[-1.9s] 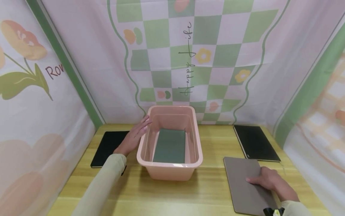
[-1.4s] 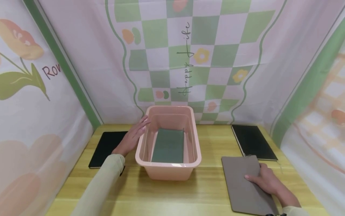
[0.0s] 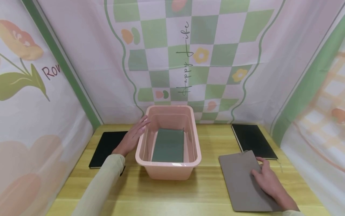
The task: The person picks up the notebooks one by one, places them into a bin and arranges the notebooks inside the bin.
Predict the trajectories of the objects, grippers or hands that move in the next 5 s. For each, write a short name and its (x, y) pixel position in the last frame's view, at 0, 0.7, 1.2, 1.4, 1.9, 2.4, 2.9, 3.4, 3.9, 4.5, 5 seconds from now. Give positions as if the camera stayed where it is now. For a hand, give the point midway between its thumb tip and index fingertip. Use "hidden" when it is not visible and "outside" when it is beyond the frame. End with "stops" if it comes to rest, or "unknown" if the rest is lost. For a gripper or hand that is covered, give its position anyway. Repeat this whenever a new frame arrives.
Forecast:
gray-brown notebook: (246, 181) (247, 180) (244, 174) (244, 172) (244, 167) (244, 160) (241, 153) (239, 149) (239, 145) (237, 140) (233, 137)
right hand: (263, 162) (262, 160) (261, 157) (260, 155) (263, 150) (263, 143) (262, 137) (259, 134) (261, 129) (258, 124) (254, 120)

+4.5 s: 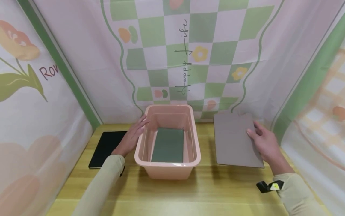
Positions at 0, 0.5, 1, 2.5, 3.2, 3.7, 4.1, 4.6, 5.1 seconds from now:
gray-brown notebook: (237, 139) (233, 136) (230, 136) (223, 125) (217, 123) (216, 123) (214, 121) (211, 119) (207, 118)
right hand: (258, 123) (254, 119) (251, 118) (244, 108) (237, 105) (236, 105) (235, 103) (231, 101) (226, 99)

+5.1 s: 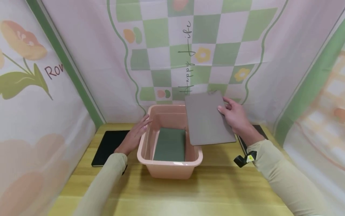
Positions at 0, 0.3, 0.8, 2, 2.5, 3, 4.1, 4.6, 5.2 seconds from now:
gray-brown notebook: (209, 118) (206, 117) (201, 114) (189, 115) (183, 115) (177, 116) (172, 120) (171, 121) (169, 124)
right hand: (228, 100) (226, 99) (222, 96) (208, 99) (203, 100) (198, 100) (190, 104) (190, 106) (188, 108)

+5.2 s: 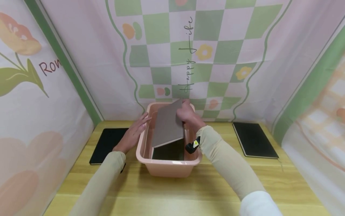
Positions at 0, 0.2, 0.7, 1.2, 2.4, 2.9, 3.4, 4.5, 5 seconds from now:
gray-brown notebook: (169, 123) (168, 123) (166, 126) (164, 128) (165, 136) (166, 138) (166, 139) (168, 143) (169, 143)
right hand: (188, 107) (187, 107) (188, 105) (180, 112) (184, 114) (184, 117) (183, 126) (181, 131) unknown

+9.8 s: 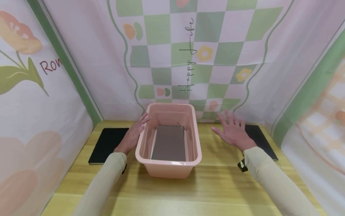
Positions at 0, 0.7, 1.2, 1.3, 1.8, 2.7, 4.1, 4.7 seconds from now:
right hand: (223, 120) (233, 127) (241, 132) (242, 132) (251, 136) (259, 138) (265, 142) (266, 142)

